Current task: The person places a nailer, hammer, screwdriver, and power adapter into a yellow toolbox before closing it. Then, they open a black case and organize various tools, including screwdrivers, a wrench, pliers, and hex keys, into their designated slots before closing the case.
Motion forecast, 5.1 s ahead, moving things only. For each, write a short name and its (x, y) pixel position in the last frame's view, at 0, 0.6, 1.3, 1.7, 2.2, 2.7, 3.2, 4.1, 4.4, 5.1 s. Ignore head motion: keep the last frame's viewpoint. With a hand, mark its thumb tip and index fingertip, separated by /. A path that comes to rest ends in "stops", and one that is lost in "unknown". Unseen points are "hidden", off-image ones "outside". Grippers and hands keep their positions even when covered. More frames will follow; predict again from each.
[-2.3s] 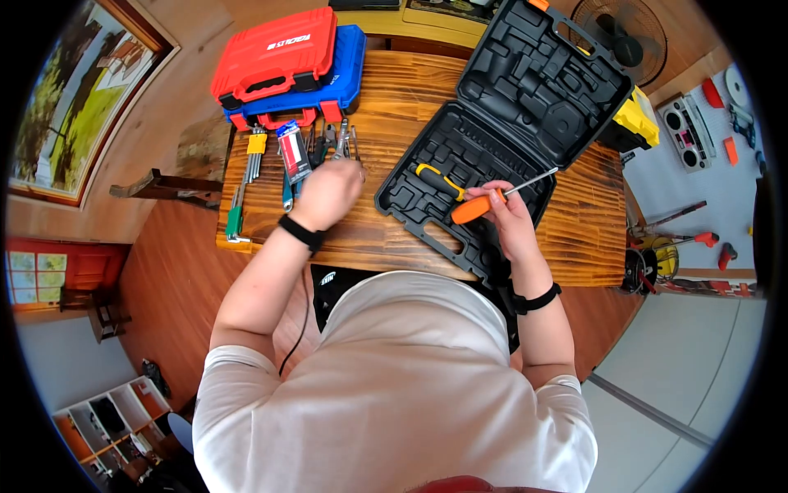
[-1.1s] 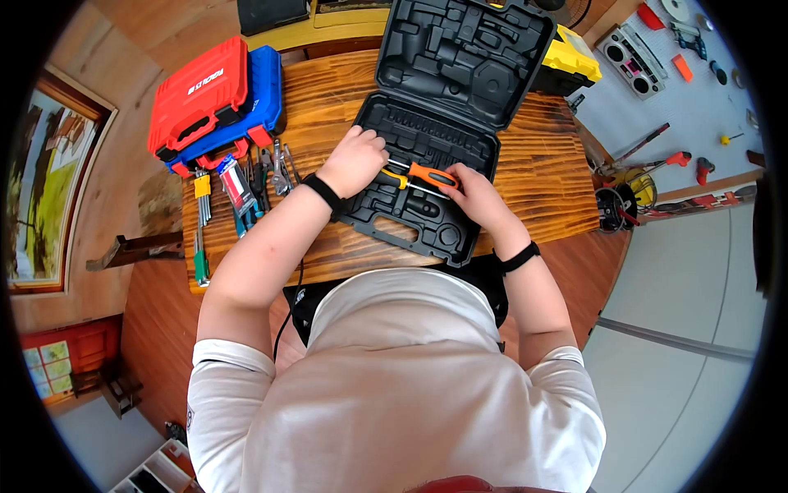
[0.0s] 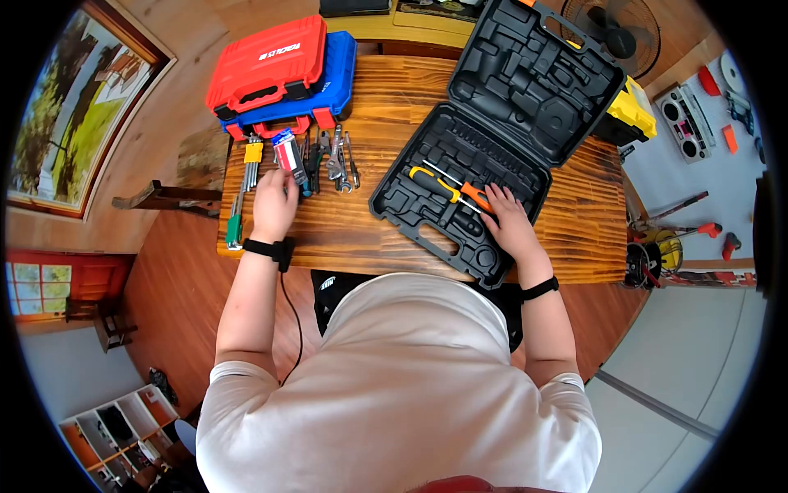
blue-handled adjustable wrench: hidden (289, 182) (276, 199) (258, 205) (412, 161) (487, 243) (537, 222) (530, 203) stops
left hand: (290, 183)/(288, 172) (293, 203)/(291, 183) (278, 216)/(283, 206) (235, 219)/(248, 215) (350, 199)/(369, 190) (421, 243)/(445, 246) (410, 221)/(421, 194) stops
right hand: (487, 214)/(491, 185) (495, 217)/(495, 196) (495, 215)/(492, 199) (506, 213)/(505, 196) (522, 193)/(500, 177) (520, 245)/(503, 227) (549, 232)/(548, 223) (512, 226)/(518, 207) (518, 226)/(521, 206) (512, 226)/(514, 204)

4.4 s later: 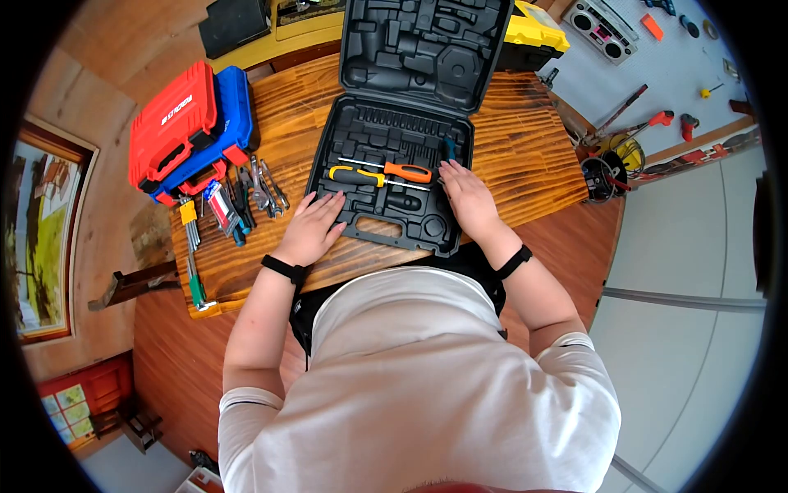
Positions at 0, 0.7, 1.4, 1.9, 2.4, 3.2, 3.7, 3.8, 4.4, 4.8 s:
blue-handled adjustable wrench: (449, 155) (455, 151) (451, 165) (448, 164) (439, 169) stops
red, white and blue blade pack: (222, 207) (222, 207) (222, 207) (222, 207) (222, 207) (204, 208) (205, 217) stops
black and blue screwdriver: hidden hidden hidden hidden hidden (221, 215) (224, 206) (225, 205) (229, 193) (347, 217)
right hand: (448, 185)/(444, 165) (445, 188)/(438, 165) (433, 189)/(453, 139) (434, 196)/(448, 140) (435, 194)/(447, 139) (435, 193)/(445, 157) (438, 188)/(446, 156) (439, 186)/(447, 154) (456, 177)/(455, 150) (398, 210)/(386, 178)

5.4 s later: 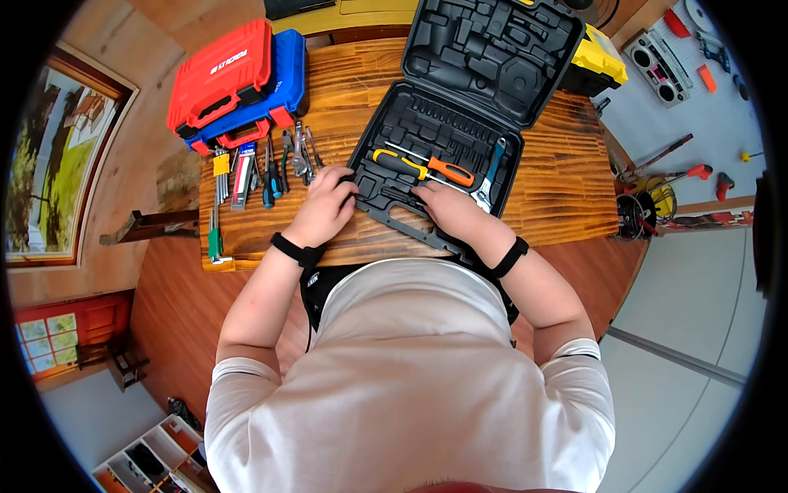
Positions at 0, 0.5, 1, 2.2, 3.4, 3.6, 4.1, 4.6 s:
black and blue screwdriver: (267, 182) (267, 182) (264, 173) (416, 209) (382, 192) (411, 190) (397, 185) (397, 185)
left hand: (352, 198)/(356, 189) (346, 198)/(350, 188) (276, 187)/(270, 171) (384, 216)/(400, 213) (405, 197)/(411, 192) (370, 203)/(370, 200) (305, 178)/(300, 159) (308, 172)/(293, 149)
right hand: (431, 204)/(417, 193) (407, 223)/(405, 196) (402, 220)/(400, 192) (453, 207)/(442, 177) (422, 219)/(412, 167) (446, 206)/(429, 182) (448, 203)/(426, 179) (440, 203)/(412, 185)

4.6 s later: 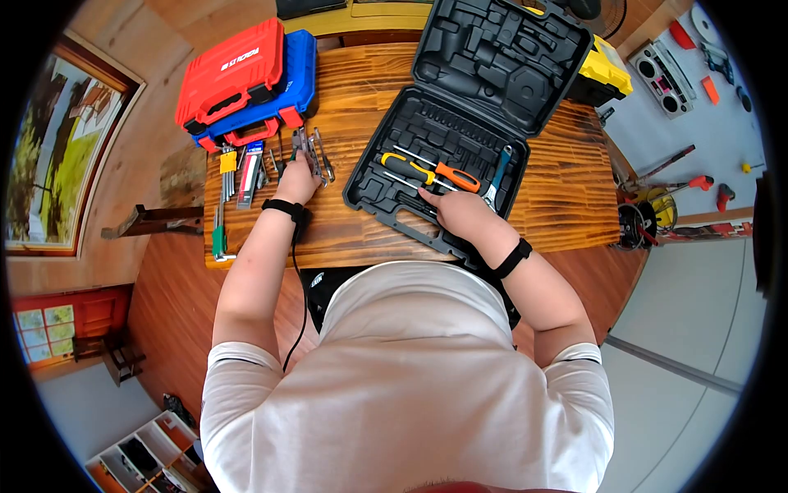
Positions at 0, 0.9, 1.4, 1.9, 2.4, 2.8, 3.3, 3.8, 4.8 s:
black and blue screwdriver: (281, 161) (281, 161) (281, 161) (281, 161) (279, 162) (278, 170) (438, 190) (490, 189) (467, 143)
silver adjustable wrench: (304, 148) (344, 153) (378, 155) stops
left hand: (316, 172)/(301, 150) (326, 170)/(322, 180) (360, 180)/(358, 175) (358, 189)/(356, 181) (292, 180)/(278, 161) (290, 181)/(287, 171) (419, 228)/(431, 214) (320, 177)/(316, 165) (234, 178)/(219, 176)
right hand: (446, 207)/(419, 189) (419, 203)/(406, 180) (407, 195)/(396, 172) (412, 199)/(402, 183) (450, 202)/(442, 184) (481, 207)/(475, 192) (419, 205)/(408, 189) (484, 201)/(486, 204) (476, 149)/(473, 137)

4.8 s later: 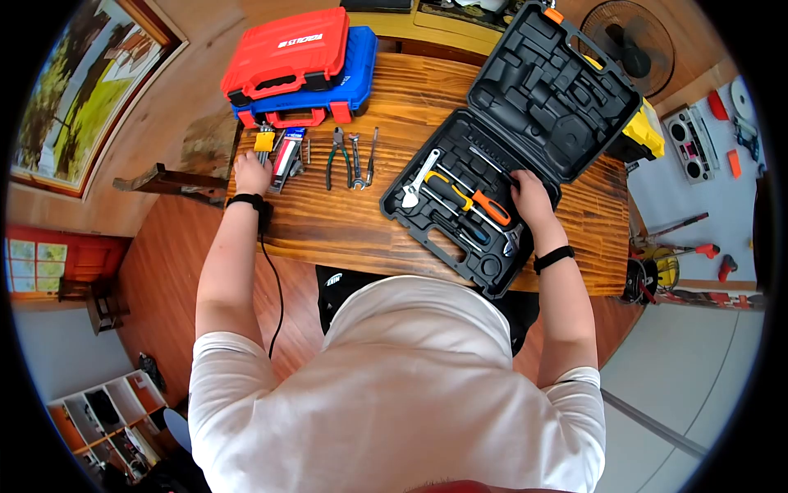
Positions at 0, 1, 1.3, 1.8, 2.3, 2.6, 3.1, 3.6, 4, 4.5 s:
black and blue screwdriver: (508, 177) (477, 206) (463, 218) stops
hex key set in yellow holder: (264, 144) (283, 174) (334, 178) (457, 204) (482, 210) (534, 183) (538, 184) stops
left hand: (266, 159)/(251, 154) (285, 188)/(280, 160) (332, 193)/(335, 159) (441, 217)/(461, 182) (442, 222)/(462, 195) (422, 225)/(436, 199) (422, 233)/(433, 209) (405, 228)/(416, 209) (300, 196)/(295, 178) (251, 216)/(229, 208)
right hand: (513, 184)/(513, 172) (487, 223)/(487, 209) (474, 237)/(473, 225) (467, 215)/(465, 180) (492, 203)/(495, 188) (539, 182)/(547, 173) (544, 180)/(552, 181) (538, 193)/(552, 181) (541, 196)/(556, 184) (542, 201)/(566, 181)

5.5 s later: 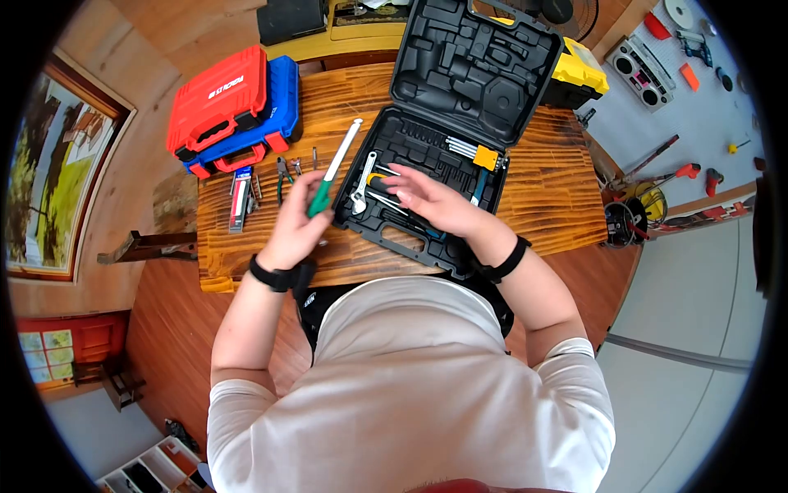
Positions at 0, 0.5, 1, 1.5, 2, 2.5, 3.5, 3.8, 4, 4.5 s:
hex key set in green holder: (320, 197) (421, 176) (426, 143) (417, 133) (420, 136) (446, 127) (410, 141) (419, 153) (416, 160) (408, 146)
left hand: (324, 210)/(325, 172) (374, 209)/(372, 174) (359, 226)/(347, 199) (358, 228)/(349, 201) (358, 226)/(348, 199) (357, 226)/(348, 200) (399, 148)/(398, 142) (403, 156)/(409, 147) (397, 161)/(409, 152) (397, 147)/(392, 147)
right hand: (400, 191)/(390, 165) (418, 164)/(409, 160) (424, 146)/(429, 141) (421, 138)/(424, 131) (426, 143)/(428, 133) (450, 113)/(454, 111) (425, 148)/(419, 161) (416, 169)/(414, 135) (413, 177)/(404, 157) (408, 167)/(410, 141)

